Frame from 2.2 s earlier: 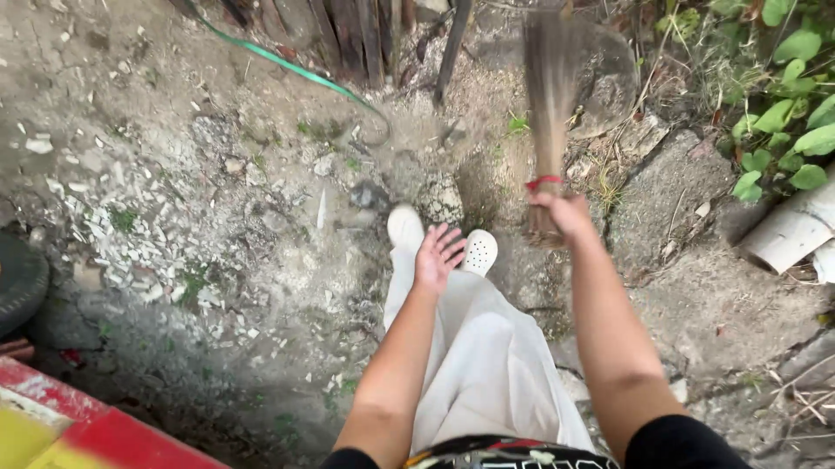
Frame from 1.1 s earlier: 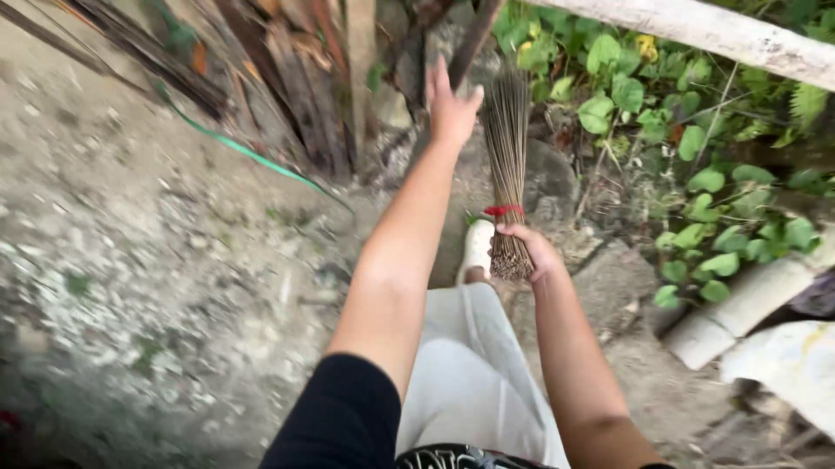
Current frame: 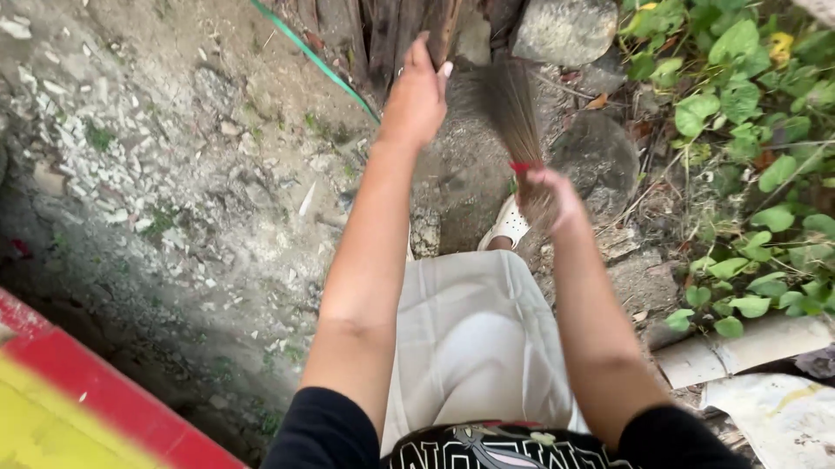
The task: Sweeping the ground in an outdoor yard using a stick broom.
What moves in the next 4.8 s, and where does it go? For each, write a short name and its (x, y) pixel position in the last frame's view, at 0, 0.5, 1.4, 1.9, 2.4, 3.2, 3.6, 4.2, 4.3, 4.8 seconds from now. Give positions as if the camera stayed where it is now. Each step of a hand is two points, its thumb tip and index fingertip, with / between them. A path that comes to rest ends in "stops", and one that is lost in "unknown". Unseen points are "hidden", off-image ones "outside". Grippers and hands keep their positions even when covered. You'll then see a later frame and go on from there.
stick broom with red band: (519, 141) (583, 141) (605, 153) (641, 167) (661, 164) (678, 241) (591, 340) (569, 315) (554, 311) (557, 345)
long brown palm frond stalk: (441, 34) (506, 15) (529, 19) outside stops
left hand: (443, 76)/(420, 38) (502, 61)/(485, 22) (545, 48)/(502, 12) (554, 169)/(531, 155) (578, 171)/(560, 153) (543, 174)/(537, 153) (532, 232)/(528, 212) (534, 262)/(529, 247) (529, 266)/(524, 250) (529, 292)/(527, 279)
right hand: (526, 181)/(516, 188) (581, 176)/(572, 172) (624, 186)/(610, 187) (675, 196)/(642, 198) (698, 189)/(664, 186) (631, 247)/(648, 242) (571, 317)/(564, 309) (529, 349)/(516, 338) (534, 343)/(522, 331) (539, 365)/(528, 353)

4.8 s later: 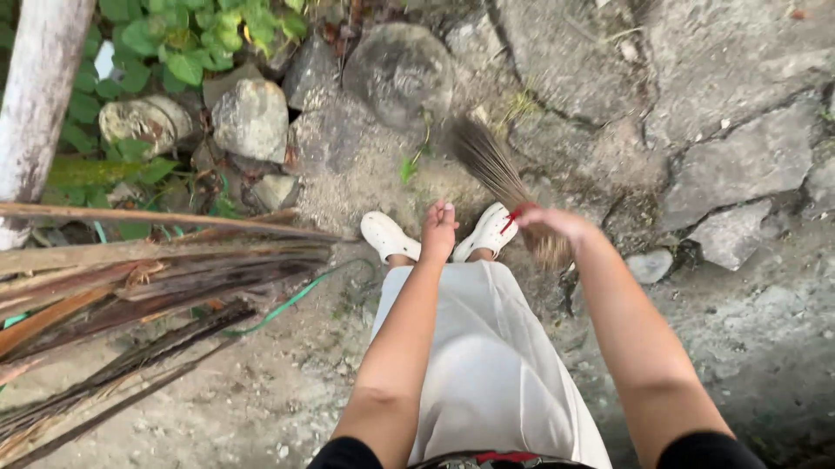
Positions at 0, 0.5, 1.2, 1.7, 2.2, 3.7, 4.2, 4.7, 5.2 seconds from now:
stick broom with red band: (506, 189) (629, 104) (551, 70) (627, 87) (631, 71) outside outside outside outside
left hand: (449, 203)/(445, 197) (484, 168)/(479, 162) (459, 109)/(463, 113) (480, 102)/(483, 111) (512, 94)/(511, 103) (756, 64)/(726, 85) outside outside outside
right hand: (519, 220)/(514, 221) (593, 170)/(598, 162) (494, 115)/(498, 114) (582, 115)/(579, 110) (595, 136)/(590, 133) outside outside outside outside

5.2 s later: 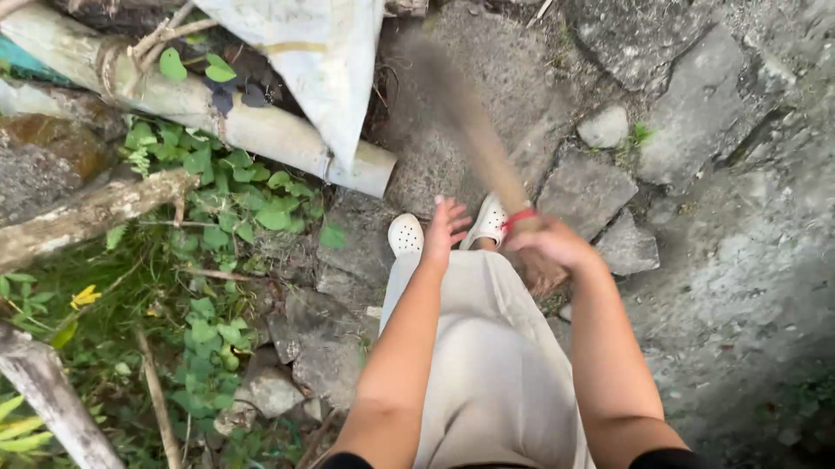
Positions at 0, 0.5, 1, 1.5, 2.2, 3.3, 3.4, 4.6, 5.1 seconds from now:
stick broom with red band: (492, 167) (431, 187) (428, 187) (585, 126) outside outside outside outside outside
left hand: (439, 198)/(455, 198) (401, 213)/(415, 214) (405, 209)/(413, 209) (509, 168)/(507, 174) (630, 73)/(618, 91) (738, 31)/(724, 56) (748, 32)/(730, 55) (740, 19)/(727, 40) (745, 25)/(723, 45)
right hand: (516, 241)/(516, 225) (452, 251)/(449, 246) (452, 251)/(450, 251) (575, 173)/(571, 173) (784, 69)/(763, 69) outside/(820, 20) outside outside/(809, 36) outside

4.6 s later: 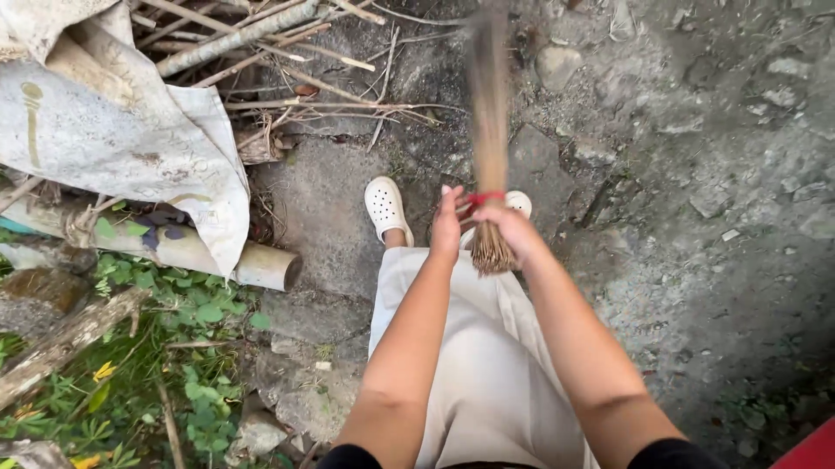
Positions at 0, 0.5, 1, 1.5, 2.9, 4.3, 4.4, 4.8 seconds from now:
stick broom with red band: (489, 143) (637, 124) (533, 156) (560, 151) (748, 17) outside outside outside
left hand: (444, 187)/(463, 187) (446, 193)/(460, 190) (465, 194)/(468, 195) (503, 179)/(511, 183) (616, 36)/(599, 59) outside outside outside
right hand: (478, 213)/(475, 209) (594, 168)/(590, 168) (529, 210)/(519, 211) (535, 224)/(539, 216) (734, 16)/(707, 31) outside outside outside

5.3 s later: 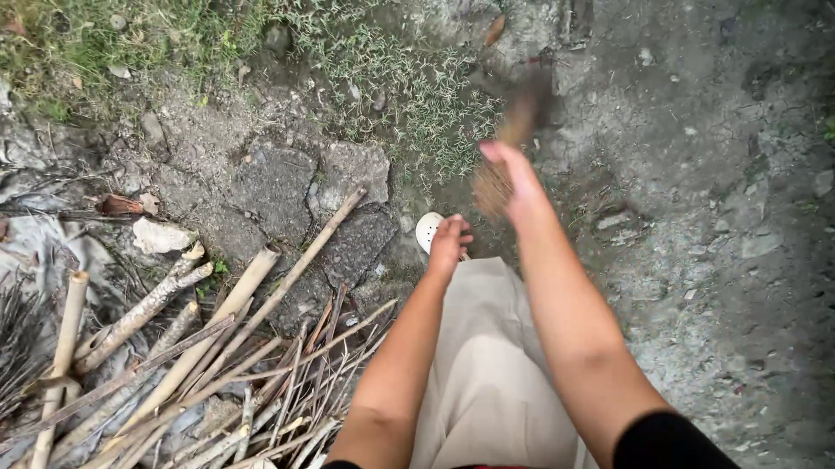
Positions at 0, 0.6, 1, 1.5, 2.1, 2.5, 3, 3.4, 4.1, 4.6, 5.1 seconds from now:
stick broom with red band: (511, 137) (536, 15) outside outside outside outside outside outside outside outside outside
left hand: (459, 217)/(463, 217) (460, 169)/(463, 171) (520, 56)/(521, 63) outside outside outside outside outside outside outside outside
right hand: (490, 146)/(490, 154) (512, 45)/(506, 54) outside/(586, 8) outside outside outside outside outside outside outside outside

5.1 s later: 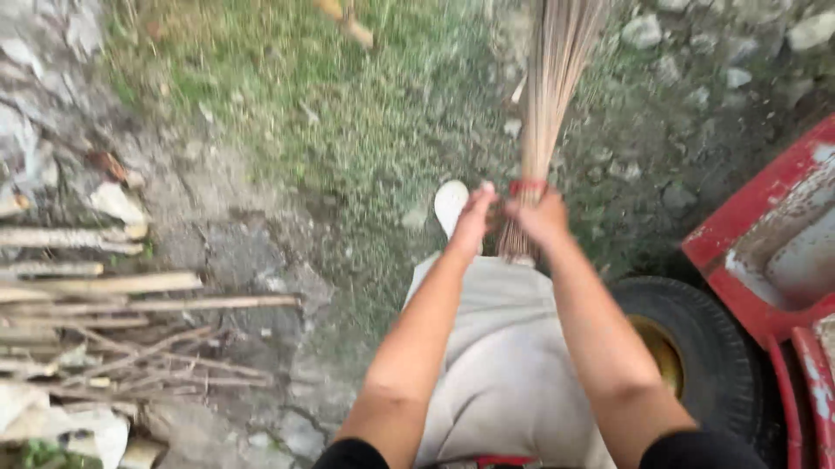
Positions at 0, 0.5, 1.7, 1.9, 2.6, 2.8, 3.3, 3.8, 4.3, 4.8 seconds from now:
stick broom with red band: (543, 130) (646, 84) (680, 67) outside outside outside outside outside outside outside
left hand: (486, 190)/(494, 191) (524, 164)/(523, 166) (664, 111)/(654, 125) (666, 83)/(646, 100) outside outside outside outside outside outside
right hand: (508, 204)/(515, 190) (595, 164)/(611, 158) (687, 161)/(691, 153) (798, 59)/(773, 78) outside outside outside outside outside outside

